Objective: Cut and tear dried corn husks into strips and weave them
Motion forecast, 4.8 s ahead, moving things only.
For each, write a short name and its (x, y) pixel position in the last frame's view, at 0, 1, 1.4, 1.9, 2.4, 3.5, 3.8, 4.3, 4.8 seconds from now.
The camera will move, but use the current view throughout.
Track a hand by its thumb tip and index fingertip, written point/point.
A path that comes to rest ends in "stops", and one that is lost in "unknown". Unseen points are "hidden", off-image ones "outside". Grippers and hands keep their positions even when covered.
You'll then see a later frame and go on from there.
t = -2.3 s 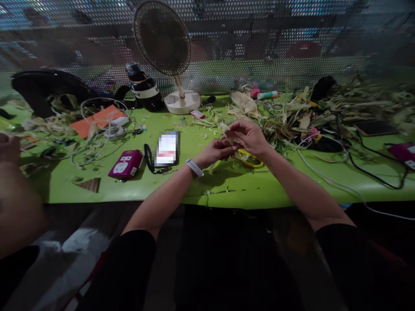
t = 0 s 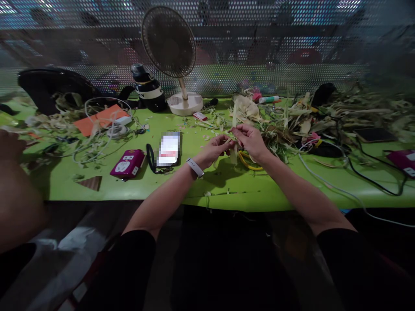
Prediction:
left hand: (238, 142)/(230, 144) (237, 136)/(233, 142) (236, 137)/(233, 141) (230, 132)/(231, 135) unknown
right hand: (230, 128)/(232, 133) (231, 127)/(233, 132) (236, 122)/(235, 130) (228, 141)/(229, 120) (233, 139)/(231, 128) (233, 131)/(236, 137) (231, 137)/(235, 141) stops

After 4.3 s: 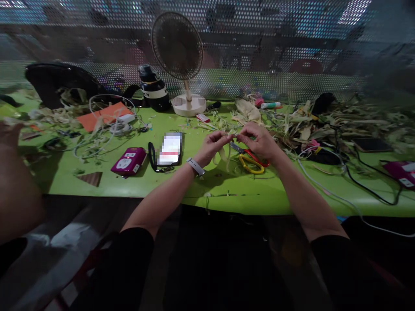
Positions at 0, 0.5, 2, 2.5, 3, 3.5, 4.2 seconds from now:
pale corn husk strip: (231, 140) (231, 140) (233, 140) (238, 146) (235, 140) (233, 139) (235, 147)
left hand: (234, 137)/(231, 141) (232, 135)/(229, 141) (235, 139)/(233, 142) (239, 149)/(234, 152) (235, 140)/(233, 136) (234, 139)/(229, 134) (237, 149)/(234, 147)
right hand: (235, 137)/(240, 142) (234, 139)/(238, 144) (235, 140)/(236, 144) (238, 135)/(232, 135) (237, 141)/(241, 140) stops

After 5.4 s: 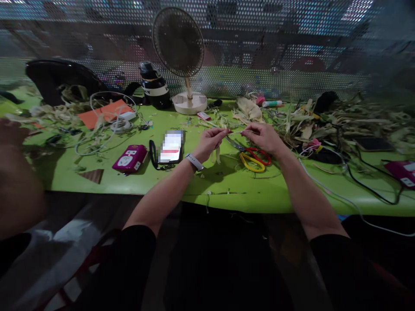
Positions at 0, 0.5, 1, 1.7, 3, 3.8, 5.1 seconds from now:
pale corn husk strip: (230, 132) (238, 140) (224, 134) (224, 139) (227, 139) (225, 139) (237, 135)
left hand: (232, 131)/(231, 135) (240, 141)/(234, 147) (224, 126)/(228, 129) (227, 128)/(225, 130) (224, 128)/(224, 129) (226, 128)/(224, 129) (238, 137)/(235, 147)
right hand: (240, 133)/(242, 135) (242, 127)/(245, 131) (233, 140)/(233, 141) (226, 144)/(230, 149) (227, 146)/(229, 148) (222, 144)/(227, 154) (237, 128)/(239, 131)

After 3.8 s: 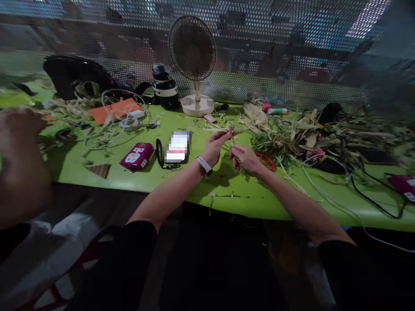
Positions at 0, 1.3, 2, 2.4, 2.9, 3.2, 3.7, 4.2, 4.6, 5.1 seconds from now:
pale corn husk strip: (231, 143) (244, 139) (244, 141) (244, 140) (246, 140) (239, 130) (234, 139) (232, 142) (239, 141) (238, 143)
left hand: (233, 131)/(231, 132) (244, 141)/(241, 151) (244, 145)/(244, 145) (238, 142)/(242, 140) (247, 147)/(243, 150) (237, 133)/(239, 133) (233, 132)/(230, 132) (232, 133)/(229, 133) (242, 148)/(238, 147) (249, 152)/(242, 156)
right hand: (229, 146)/(233, 157) (244, 132)/(245, 135) (248, 129)/(250, 134) (249, 128)/(251, 134) (247, 129)/(249, 135) (252, 128)/(253, 135) (228, 147)/(232, 154) (229, 151)/(234, 157) (247, 131)/(245, 141) (237, 139)/(241, 143)

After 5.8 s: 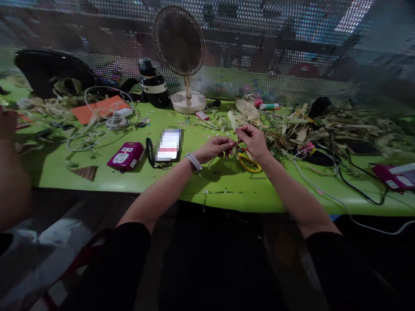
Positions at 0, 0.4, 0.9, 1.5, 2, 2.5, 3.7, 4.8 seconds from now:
left hand: (237, 145)/(233, 149) (231, 135)/(231, 132) (237, 142)/(236, 138) (236, 141)/(237, 140) (238, 145)/(234, 147) (235, 138)/(236, 133) (234, 140)/(236, 141) (232, 139)/(238, 140)

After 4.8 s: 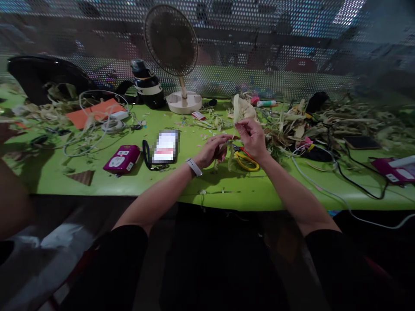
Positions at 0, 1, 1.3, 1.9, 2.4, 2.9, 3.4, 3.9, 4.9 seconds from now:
pale corn husk strip: (233, 136) (233, 142) (241, 155) (219, 141) (218, 140) (227, 136) (227, 141) (217, 141) (224, 136)
left hand: (228, 138)/(235, 139) (235, 143)/(233, 149) (238, 150)/(234, 154) (222, 128)/(220, 132) (223, 128)/(222, 132) (229, 142)/(234, 140) (228, 136)/(224, 142) (218, 127)/(218, 128) (224, 133)/(220, 134)
right hand: (236, 125)/(237, 129) (233, 127)/(233, 131) (238, 124)/(236, 127) (219, 150)/(221, 154) (226, 140)/(233, 149) (234, 127)/(225, 146) (227, 140)/(230, 142) (221, 142)/(223, 144) (223, 139)/(225, 139)

